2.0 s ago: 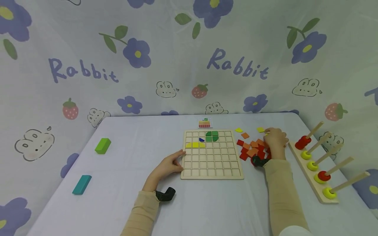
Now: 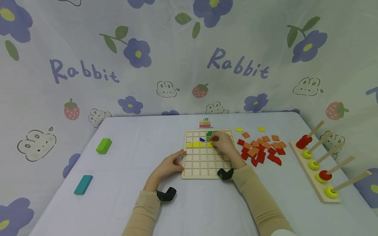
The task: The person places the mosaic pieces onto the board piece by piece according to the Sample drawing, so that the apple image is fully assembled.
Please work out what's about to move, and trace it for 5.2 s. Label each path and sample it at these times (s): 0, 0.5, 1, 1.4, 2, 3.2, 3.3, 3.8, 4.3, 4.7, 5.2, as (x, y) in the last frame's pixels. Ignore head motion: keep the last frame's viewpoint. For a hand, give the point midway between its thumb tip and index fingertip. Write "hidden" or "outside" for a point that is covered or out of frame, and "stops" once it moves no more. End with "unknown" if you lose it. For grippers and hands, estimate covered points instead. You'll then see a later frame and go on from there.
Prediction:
yellow mosaic tile: (261, 129) (261, 129) (261, 129) (261, 129) hidden (261, 129) (260, 128) (240, 127) (226, 134) (222, 137) (216, 142)
right hand: (207, 142) (206, 144) (211, 139) (228, 130) (253, 125) (258, 129) (257, 127) (236, 126) (221, 134) (217, 137) (210, 143)

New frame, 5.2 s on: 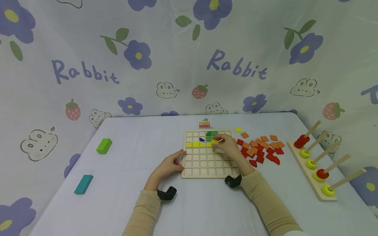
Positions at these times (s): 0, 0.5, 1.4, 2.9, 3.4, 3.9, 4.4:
right hand: (209, 143) (212, 147) (212, 147) (226, 135) (234, 129) (236, 130) (237, 131)

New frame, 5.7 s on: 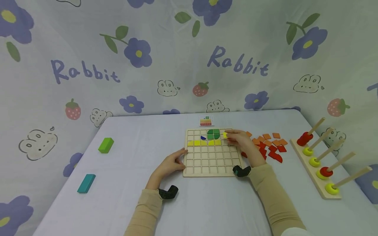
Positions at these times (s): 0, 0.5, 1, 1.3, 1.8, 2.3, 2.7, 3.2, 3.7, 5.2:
orange square tile: hidden hidden hidden hidden hidden hidden (256, 142) (250, 140) (231, 145) (225, 147)
right hand: (223, 134) (224, 136) (223, 140) (223, 140) (222, 140) (238, 134) (251, 140) (247, 141) (228, 146) (223, 150)

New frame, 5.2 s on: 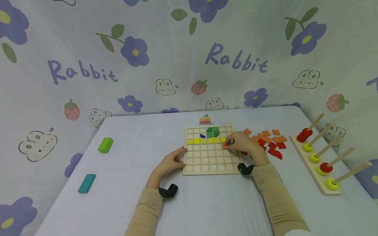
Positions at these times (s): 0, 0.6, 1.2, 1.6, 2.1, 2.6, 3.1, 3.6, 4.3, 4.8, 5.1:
orange square tile: (252, 148) (252, 148) (252, 148) (252, 148) (251, 146) (234, 147) (226, 151) stops
right hand: (222, 148) (223, 149) (238, 137) (251, 144) (248, 148) (231, 150) (224, 156) (224, 157) (246, 140) (272, 135) (277, 137)

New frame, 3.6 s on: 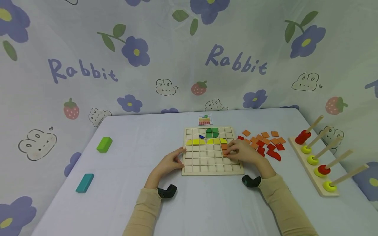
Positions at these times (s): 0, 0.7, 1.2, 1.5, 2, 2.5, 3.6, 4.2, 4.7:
orange square tile: (282, 140) (282, 140) (281, 140) (280, 140) (280, 140) (275, 142) (217, 146) stops
right hand: (223, 157) (245, 141) (271, 136) (276, 139) (275, 140) (272, 138) (214, 143) (214, 146) (223, 138)

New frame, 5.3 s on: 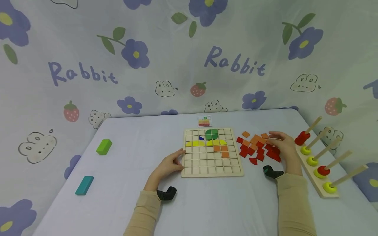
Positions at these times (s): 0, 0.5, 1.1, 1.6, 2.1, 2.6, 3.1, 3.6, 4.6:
orange square tile: (270, 141) (269, 141) (255, 138) (222, 148) (217, 154) stops
right hand: (268, 135) (269, 141) (254, 132) (222, 142) (214, 151) (215, 152) (241, 135) (272, 133) (275, 137)

